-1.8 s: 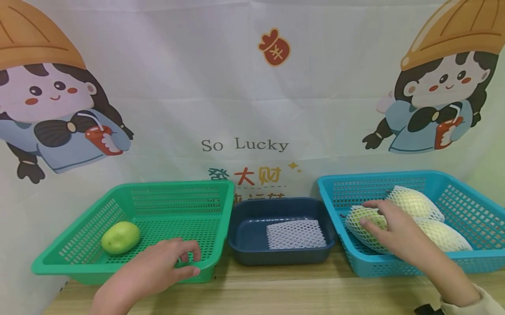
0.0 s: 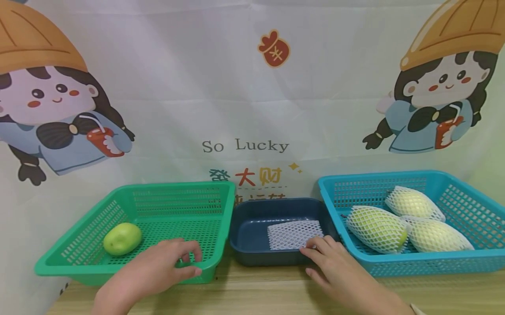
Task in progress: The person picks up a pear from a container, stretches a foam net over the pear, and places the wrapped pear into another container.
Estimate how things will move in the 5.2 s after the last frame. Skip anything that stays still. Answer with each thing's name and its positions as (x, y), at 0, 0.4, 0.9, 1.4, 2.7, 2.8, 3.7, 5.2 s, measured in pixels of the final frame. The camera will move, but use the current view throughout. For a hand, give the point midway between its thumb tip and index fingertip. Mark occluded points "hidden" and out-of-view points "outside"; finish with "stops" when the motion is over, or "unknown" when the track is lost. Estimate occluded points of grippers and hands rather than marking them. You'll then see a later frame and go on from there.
green pear: (122, 239) (122, 239) (122, 239) (126, 237) (131, 241) (131, 243) (135, 247) (142, 230)
left hand: (199, 263) (187, 243) (145, 217) (131, 218) (140, 231) (141, 233) (139, 236) (149, 213)

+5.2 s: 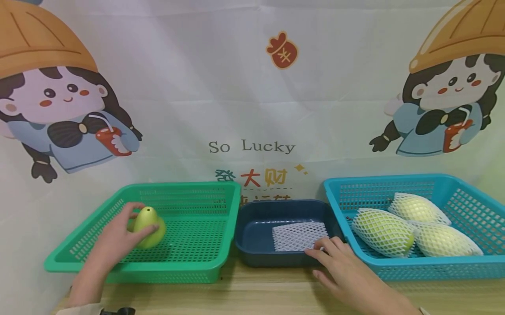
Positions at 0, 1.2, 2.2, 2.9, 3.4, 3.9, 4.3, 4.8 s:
green pear: (148, 228) (213, 238) (283, 299) (288, 304) stops
left hand: (155, 212) (218, 221) (284, 284) (283, 290) (284, 286) (275, 258) (265, 253) (262, 254)

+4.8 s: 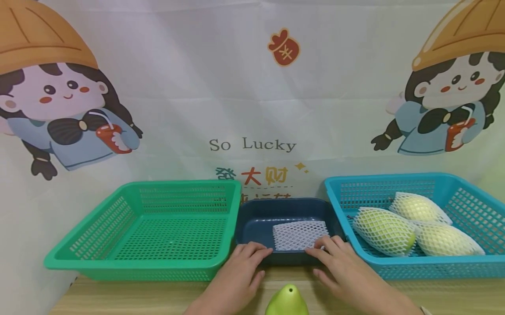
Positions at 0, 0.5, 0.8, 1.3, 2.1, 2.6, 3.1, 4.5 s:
white foam net sleeve: (301, 235) (301, 235) (301, 235) (301, 235) (300, 234) (295, 231) (290, 228) (296, 248)
right hand: (298, 253) (293, 244) (286, 243) (289, 240) (289, 241) (293, 236) (293, 224) (305, 239)

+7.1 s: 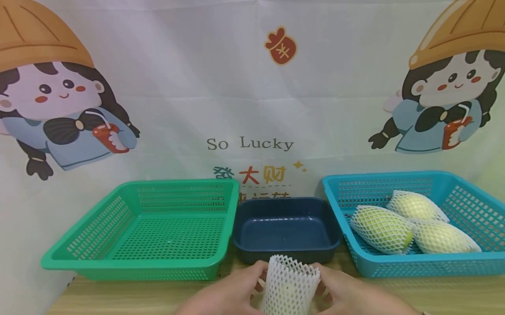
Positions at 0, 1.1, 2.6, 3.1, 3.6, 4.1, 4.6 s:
green pear: (287, 301) (286, 301) (287, 278) (294, 278) (296, 270) (318, 232) (395, 189)
white foam net sleeve: (290, 287) (289, 291) (284, 272) (290, 269) (292, 266) (316, 229) (393, 187)
left hand: (267, 283) (270, 299) (277, 287) (279, 272) (280, 267) (278, 257) (275, 256)

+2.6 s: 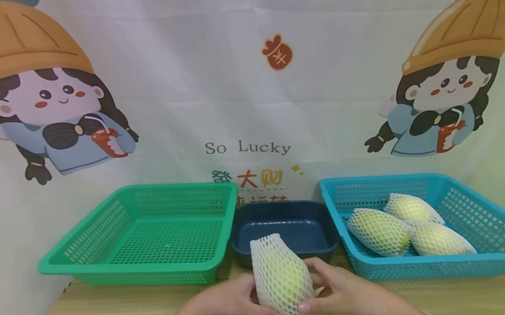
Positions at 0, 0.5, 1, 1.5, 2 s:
green pear: (285, 281) (292, 281) (293, 273) (315, 235) (391, 192)
white foam net sleeve: (282, 276) (288, 272) (290, 269) (313, 232) (389, 190)
left hand: (275, 290) (277, 275) (278, 270) (275, 260) (273, 259)
right hand: (289, 270) (288, 268) (288, 264) (312, 227) (384, 187)

